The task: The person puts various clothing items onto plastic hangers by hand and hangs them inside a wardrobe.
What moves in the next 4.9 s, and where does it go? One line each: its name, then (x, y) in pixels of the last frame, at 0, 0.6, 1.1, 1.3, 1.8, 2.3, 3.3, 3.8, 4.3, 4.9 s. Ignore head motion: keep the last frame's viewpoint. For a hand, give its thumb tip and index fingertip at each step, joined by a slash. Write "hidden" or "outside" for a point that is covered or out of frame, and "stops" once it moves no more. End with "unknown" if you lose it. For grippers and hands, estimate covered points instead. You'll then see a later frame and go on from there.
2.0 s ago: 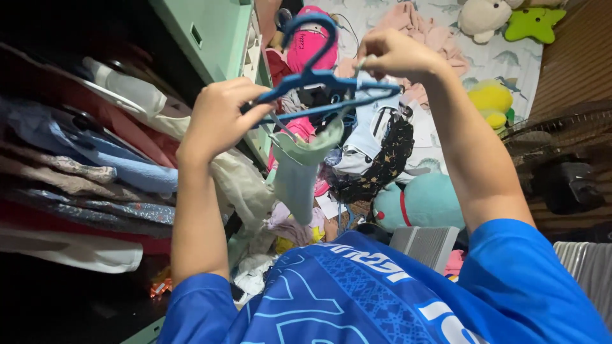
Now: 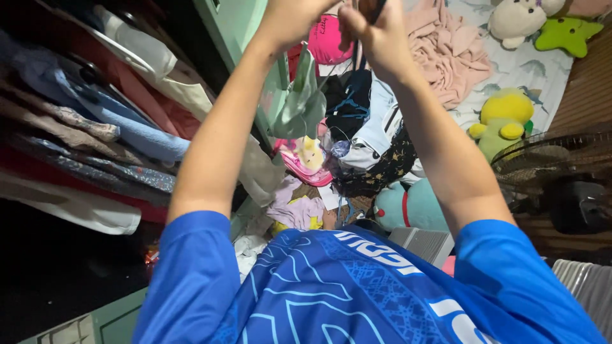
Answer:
blue plastic hanger: (368, 24) (379, 31) (436, 41) (440, 42) (433, 33) (415, 28) (500, 42) (405, 37) (380, 15) (343, 16)
pale green camisole: (300, 105) (342, 123) (347, 92) (353, 120) (370, 142) (358, 112) (335, 126) (342, 110) (355, 125) (333, 118)
left hand: outside (342, 144)/(339, 140) (358, 97)/(355, 96) (362, 96)/(361, 83) (380, 59)/(382, 36) (381, 64)/(378, 7) outside (333, 21)/outside (344, 17)/(353, 1) (310, 31)/(311, 21)
right hand: (341, 9)/(349, 10) outside/(377, 16) (423, 51)/(427, 22) (432, 70)/(427, 31) (394, 57)/(421, 14) (389, 62)/(405, 5) (484, 48)/(482, 35) (429, 58)/(424, 59) (420, 34)/(406, 1) (402, 20)/outside

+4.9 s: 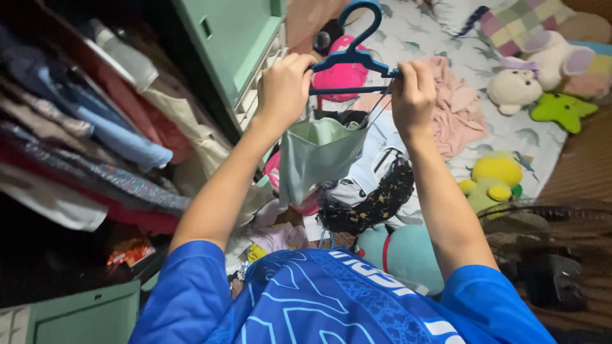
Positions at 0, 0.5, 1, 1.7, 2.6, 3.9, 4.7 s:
blue plastic hanger: (346, 65) (319, 81) (274, 79) (272, 116) (227, 125) (65, 174) (68, 93)
pale green camisole: (320, 153) (301, 155) (280, 176) (287, 175) (237, 211) (123, 294) (144, 218)
white garment: (53, 199) (53, 199) (53, 199) (53, 199) (53, 199) (53, 199) outside
left hand: (312, 72)/(315, 64) (277, 99)/(279, 90) (241, 102)/(239, 94) (234, 127)/(236, 115) (163, 145)/(159, 138) outside outside
right hand: (400, 79)/(406, 58) (371, 79)/(391, 68) (352, 114)/(344, 114) (331, 130)/(317, 104) (288, 139)/(288, 107) (219, 169)/(175, 148) (185, 143)/(151, 102)

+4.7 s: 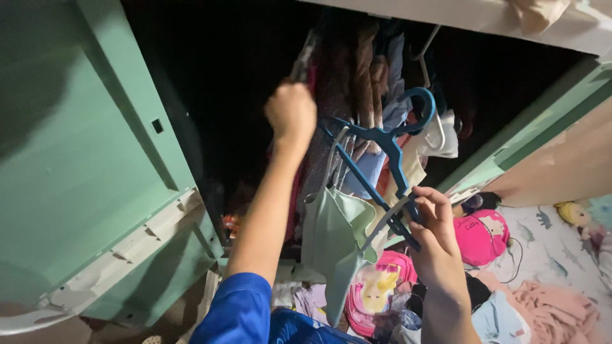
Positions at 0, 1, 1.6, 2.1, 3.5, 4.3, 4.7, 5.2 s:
blue plastic hanger: (381, 148) (299, 50) (272, 53) hidden hidden hidden hidden hidden
pale green camisole: (337, 239) (255, 147) hidden hidden hidden hidden hidden hidden
blue plastic hanger: hidden hidden hidden hidden (432, 304) (414, 296) (453, 296) (558, 308)
black strappy top: (426, 290) (426, 290) (426, 290) (426, 290) (426, 290) (426, 290) (434, 296) (498, 295)
white garment: (302, 67) (204, 112) (208, 91) (244, 208) stops
left hand: (299, 90)/(299, 95) (234, 76)/(223, 66) (269, 78)/(262, 71) (304, 176)/(288, 145) outside/(405, 326) (380, 333)/(379, 317) (366, 334)/(367, 324) (400, 310)/(404, 301)
right hand: (413, 225)/(419, 188) (295, 74)/(297, 44) (277, 88)/(279, 59) (311, 158)/(331, 126) outside (385, 324)/(391, 326) (407, 333)/(407, 329) outside

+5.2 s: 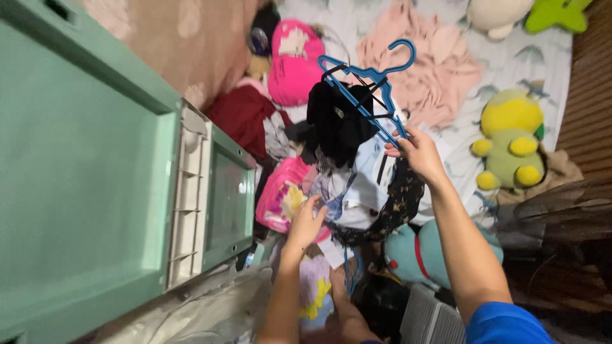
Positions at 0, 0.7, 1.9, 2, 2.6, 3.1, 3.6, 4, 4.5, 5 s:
blue plastic hanger: (368, 88) (463, 199) (335, 288) (334, 304) (346, 306) (312, 309) (278, 292) (284, 307) (298, 298) (424, 266)
black strappy top: (339, 122) (400, 282) (339, 311) (352, 326) (356, 334) (299, 337) (309, 333) (308, 329) outside outside
left hand: (324, 209)/(318, 196) (339, 190)/(307, 141) (291, 240)/(245, 258) (302, 240)/(252, 261) (300, 216)/(297, 213) (267, 286)/(278, 267) (268, 286)/(270, 290) (270, 288)/(261, 297) (255, 319)/(260, 318) (213, 287)/(227, 274)
right hand: (399, 138)/(393, 134) (519, 160)/(496, 141) (361, 201)/(362, 186) (362, 210)/(361, 193) (353, 231)/(353, 214) (342, 200)/(331, 185) (294, 207)/(311, 183) (304, 197)/(297, 191) (376, 151)/(352, 140) (457, 204)/(429, 194)

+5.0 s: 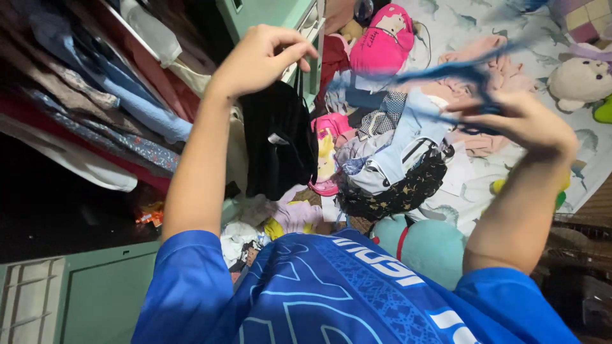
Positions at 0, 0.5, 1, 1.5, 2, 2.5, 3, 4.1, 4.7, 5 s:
blue plastic hanger: (449, 81) (450, 16) (366, 4) outside (430, 15) (447, 102) (395, 88) (405, 10) (392, 21) (393, 16)
black strappy top: (279, 139) (324, 117) (330, 131) (351, 127) (334, 148) (310, 136) (338, 131) (341, 102) (341, 117) (336, 124)
left hand: (306, 49)/(314, 53) (326, 51)/(359, 44) (324, 43)/(352, 17) (326, 84)/(329, 96) (349, 63)/(353, 70) (336, 61)/(338, 60) (364, 65)/(369, 56) (359, 9)/outside (339, 29)/(328, 20) (331, 28)/(321, 20)
right hand: (474, 121)/(459, 107) (415, 72)/(429, 58) (372, 66)/(389, 46) (401, 42)/(408, 21) (417, 72)/(422, 54) (476, 124)/(473, 128) (413, 109)/(410, 113) (435, 84)/(442, 72) (347, 100)/(368, 85) (353, 106)/(367, 99)

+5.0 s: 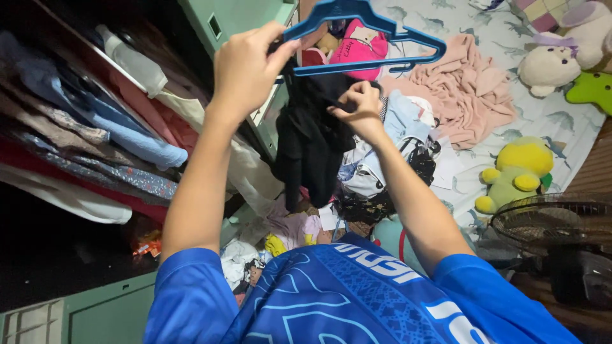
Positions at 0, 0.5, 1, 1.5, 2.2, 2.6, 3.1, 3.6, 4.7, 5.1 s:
blue plastic hanger: (354, 27) (337, 59) (338, 61) (331, 57) (321, 54) (313, 68) (301, 73) (272, 70) outside outside
black strappy top: (316, 134) (326, 136) (356, 133) (343, 131) (327, 128) (303, 137) (307, 150) (296, 158) (159, 226) (76, 225)
left hand: (296, 44)/(285, 38) (282, 64)/(280, 53) (289, 70)/(281, 62) (280, 72)/(275, 62) (274, 73)/(267, 66) (280, 82)/(271, 74) (261, 84)/(254, 73) (222, 97)/(222, 93) outside (41, 198)/(0, 185)
right hand: (331, 113)/(343, 105) (420, 81)/(411, 82) (423, 60)/(415, 57) (416, 68)/(413, 71) (369, 83)/(364, 83) (352, 73)/(345, 81) (379, 67)/(378, 55) (357, 70)/(347, 65) (126, 127)/(109, 120) outside

